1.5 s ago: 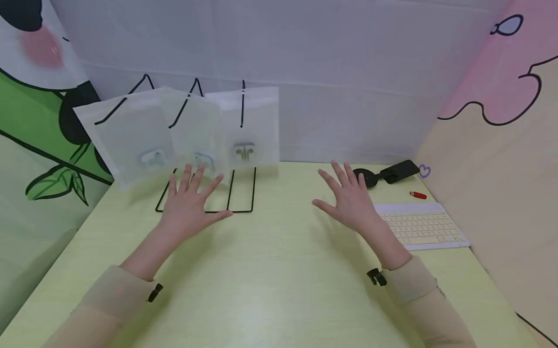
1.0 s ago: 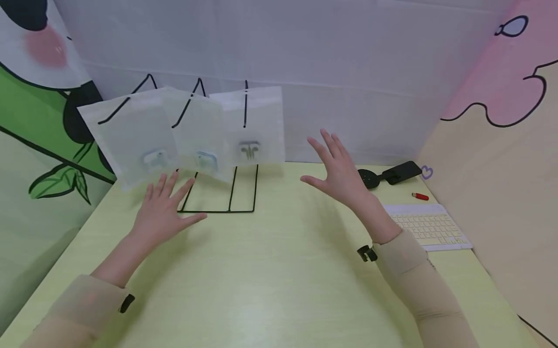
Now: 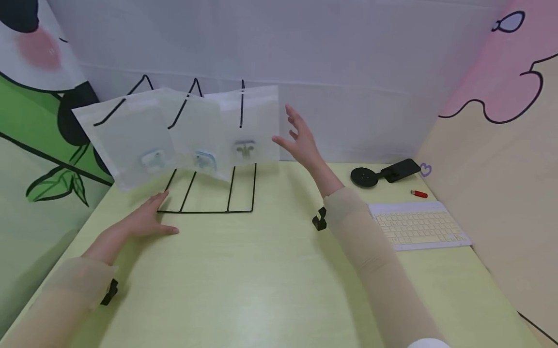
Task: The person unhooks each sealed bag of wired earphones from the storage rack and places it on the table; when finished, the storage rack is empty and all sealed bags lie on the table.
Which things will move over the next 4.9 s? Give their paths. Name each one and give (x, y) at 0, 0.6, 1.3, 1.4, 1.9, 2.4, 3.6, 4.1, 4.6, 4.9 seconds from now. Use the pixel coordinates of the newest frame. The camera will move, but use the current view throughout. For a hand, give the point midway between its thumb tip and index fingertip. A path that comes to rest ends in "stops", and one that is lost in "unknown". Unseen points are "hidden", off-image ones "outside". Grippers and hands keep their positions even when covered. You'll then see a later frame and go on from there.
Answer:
sealed bag with dark earphones: (247, 127) (248, 130) (249, 133) (250, 133) (255, 137) (257, 142) (262, 166) (278, 171) (309, 167) (316, 169)
right hand: (272, 122) (269, 130) (265, 140) (266, 140) (273, 136) (271, 140) (283, 162) (302, 167) (329, 162) (332, 163)

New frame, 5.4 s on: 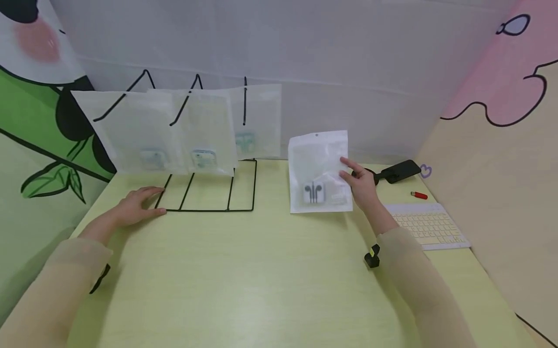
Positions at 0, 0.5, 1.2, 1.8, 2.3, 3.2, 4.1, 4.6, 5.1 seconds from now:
sealed bag with dark earphones: (319, 172) (316, 177) (312, 185) (308, 186) stops
right hand: (332, 164) (326, 168) (317, 178) (311, 182) (312, 179) (286, 139) (262, 122) stops

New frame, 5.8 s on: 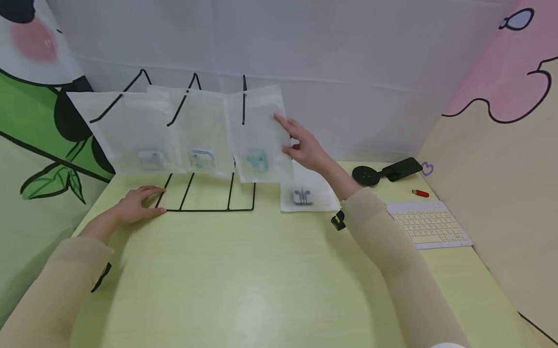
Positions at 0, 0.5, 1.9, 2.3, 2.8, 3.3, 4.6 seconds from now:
sealed bag with teal earphones: (258, 135) (261, 146) (278, 171) (298, 181) (317, 206) (323, 230) (338, 259)
right hand: (270, 131) (275, 142) (303, 166) (322, 175) (335, 197) (337, 218) (348, 248)

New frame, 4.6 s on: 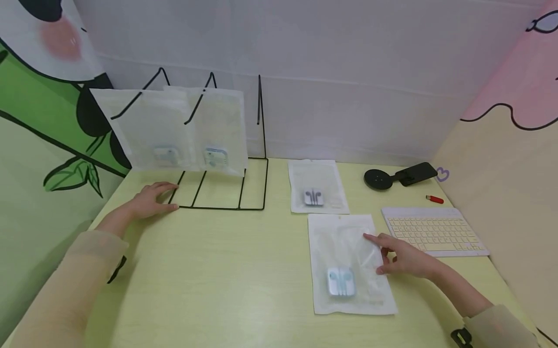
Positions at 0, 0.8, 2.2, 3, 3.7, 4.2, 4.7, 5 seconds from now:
right hand: (359, 252) (358, 253) (295, 181) (248, 157) (235, 139) (228, 136) stops

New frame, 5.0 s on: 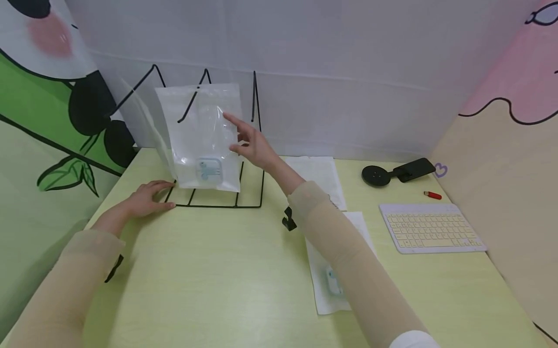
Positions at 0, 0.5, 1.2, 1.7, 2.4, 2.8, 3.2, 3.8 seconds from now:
glossy sealed bag with blue earphones: (202, 137) (206, 141) (197, 156) (196, 169) (194, 172) (196, 175) (215, 185) (252, 212)
right hand: (219, 131) (220, 132) (219, 143) (220, 154) (219, 159) (219, 161) (237, 171) (267, 195)

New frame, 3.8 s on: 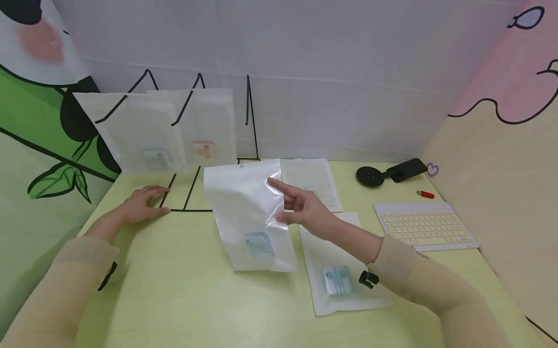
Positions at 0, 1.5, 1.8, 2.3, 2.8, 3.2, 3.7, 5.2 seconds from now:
glossy sealed bag with blue earphones: (249, 216) (268, 266) stops
right hand: (264, 198) (282, 241) (283, 244) (283, 245) (272, 225) (260, 198) (251, 195) (247, 199)

